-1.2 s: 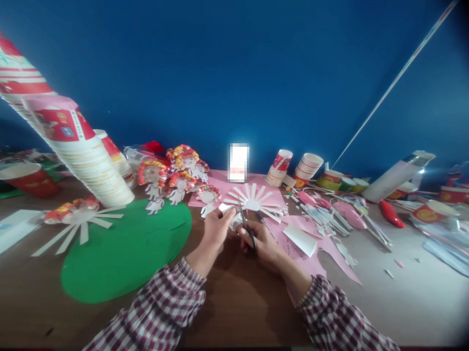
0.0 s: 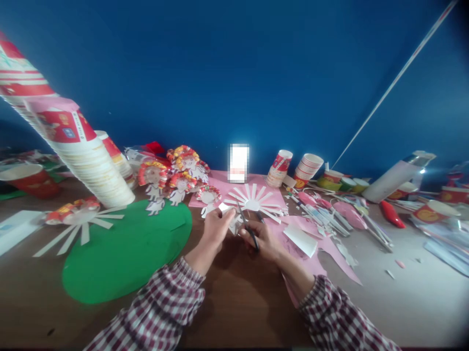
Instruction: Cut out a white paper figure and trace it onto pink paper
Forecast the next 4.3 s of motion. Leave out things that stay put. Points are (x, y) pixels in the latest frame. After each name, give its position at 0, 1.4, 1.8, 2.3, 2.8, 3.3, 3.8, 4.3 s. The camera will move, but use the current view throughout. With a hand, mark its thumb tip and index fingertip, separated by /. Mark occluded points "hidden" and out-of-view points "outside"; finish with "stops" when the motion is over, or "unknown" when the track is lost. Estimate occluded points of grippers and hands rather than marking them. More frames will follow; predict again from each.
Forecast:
black-handled scissors: (246, 226) (243, 229) (248, 226) (248, 225) (253, 220) (255, 222) (258, 218) (263, 213)
left hand: (236, 210)/(235, 215) (234, 212)/(233, 214) (234, 210)/(233, 212) (234, 211)/(232, 213) (239, 209)/(240, 214) (242, 210)/(244, 216) (244, 214)/(240, 214) (245, 220)/(247, 215)
right hand: (240, 233)/(242, 238) (239, 236)/(242, 239) (241, 229)/(243, 235) (241, 229)/(243, 234) (246, 223)/(248, 231) (248, 225)/(251, 230) (251, 217)/(249, 225) (256, 213)/(254, 215)

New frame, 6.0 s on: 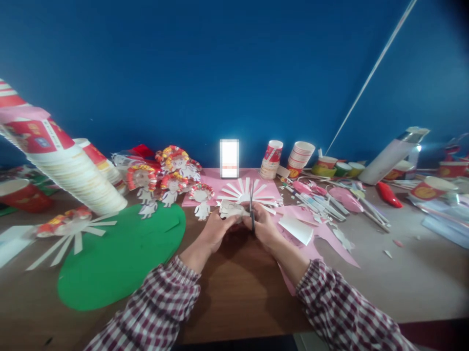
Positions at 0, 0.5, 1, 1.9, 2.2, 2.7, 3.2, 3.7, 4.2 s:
black-handled scissors: (252, 212) (249, 212) (258, 207) (259, 205) (261, 202) (256, 207) (261, 205) (255, 209) (253, 210)
left hand: (242, 214)/(240, 208) (241, 214)/(239, 209) (239, 215)/(239, 211) (238, 214)/(240, 211) (240, 217)/(240, 215) (235, 209)/(233, 207) (237, 209)/(232, 211) (235, 207)/(233, 208) (242, 212)/(238, 215)
right hand: (242, 218)/(243, 205) (239, 220)/(242, 208) (247, 207)/(248, 203) (248, 210)/(250, 201) (250, 210)/(253, 200) (246, 214)/(248, 204) (250, 208)/(254, 204) (243, 214)/(245, 210) (242, 215)/(243, 208)

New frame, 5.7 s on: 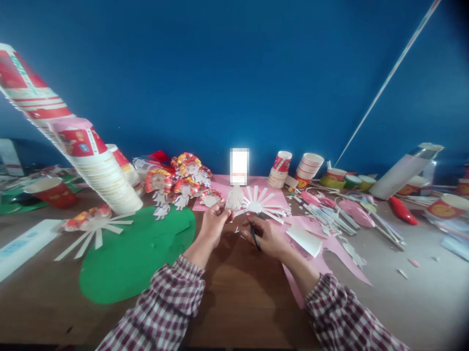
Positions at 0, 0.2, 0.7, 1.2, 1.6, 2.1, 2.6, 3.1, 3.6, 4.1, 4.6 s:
black-handled scissors: (251, 230) (250, 230) (248, 232) (249, 236) (249, 236) (250, 235) (249, 235) (249, 237) (270, 215) (267, 212) (266, 216)
white paper figure: (234, 200) (236, 201) (237, 201) (230, 197) (231, 198) (238, 201) (240, 205) (239, 206) (235, 209) (240, 216) (242, 219)
left hand: (234, 209)/(230, 205) (234, 210)/(230, 205) (234, 208)/(231, 209) (229, 205)/(225, 206) (227, 204)/(224, 203) (232, 207)/(227, 202) (233, 207)/(229, 205) (231, 207)/(226, 205) (226, 206)/(221, 202) (232, 211)/(229, 208) (233, 211)/(230, 209)
right hand: (244, 233)/(244, 228) (243, 235)/(243, 231) (242, 237)/(241, 234) (243, 239)/(241, 237) (243, 240)/(241, 237) (243, 239)/(241, 237) (242, 240)/(240, 237) (242, 241)/(241, 238) (258, 219)/(258, 210) (255, 220)/(258, 210) (256, 223)/(254, 215)

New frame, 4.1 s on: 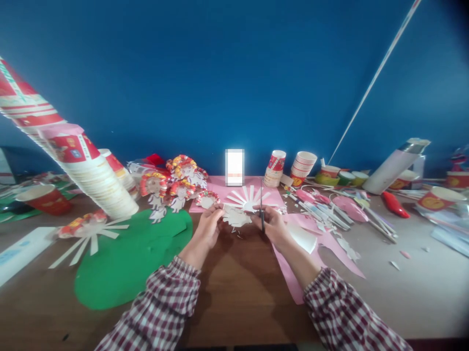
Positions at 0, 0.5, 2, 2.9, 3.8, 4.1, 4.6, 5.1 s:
black-handled scissors: (262, 211) (261, 215) (250, 223) (242, 228) stops
white paper figure: (236, 215) (237, 219) (227, 209) (230, 212) stops
left hand: (227, 211)/(224, 208) (228, 211)/(225, 209) (232, 211)/(231, 208) (235, 213)/(232, 213) stops
right hand: (250, 219)/(253, 210) (251, 222)/(249, 214) (243, 225)/(240, 224) (236, 234)/(238, 236) stops

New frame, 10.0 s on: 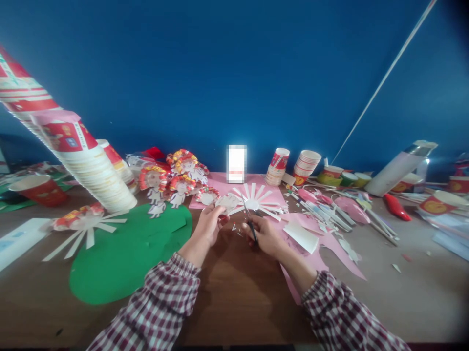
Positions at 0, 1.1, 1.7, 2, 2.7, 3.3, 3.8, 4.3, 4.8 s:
black-handled scissors: (250, 222) (261, 216) (267, 212) (266, 212) (262, 213) (256, 217) (243, 238) (242, 234) (242, 232)
white paper figure: (228, 204) (240, 215) (245, 207) (244, 207) (240, 211) (229, 205) (216, 196) (231, 203) (234, 206)
left hand: (228, 206)/(224, 206) (239, 212)/(236, 209) (243, 213)/(241, 214) (243, 214)/(241, 216) (237, 208)/(235, 210) (223, 200)/(221, 203) (210, 193)/(205, 198) (223, 199)/(223, 203) (227, 201)/(227, 205)
right hand: (242, 224)/(245, 230) (249, 221)/(251, 212) (254, 214)/(258, 210) (254, 215)/(258, 209) (250, 218)/(254, 211) (245, 222)/(247, 216) (237, 246)/(234, 242) (236, 243)/(233, 239) (237, 239)/(235, 239)

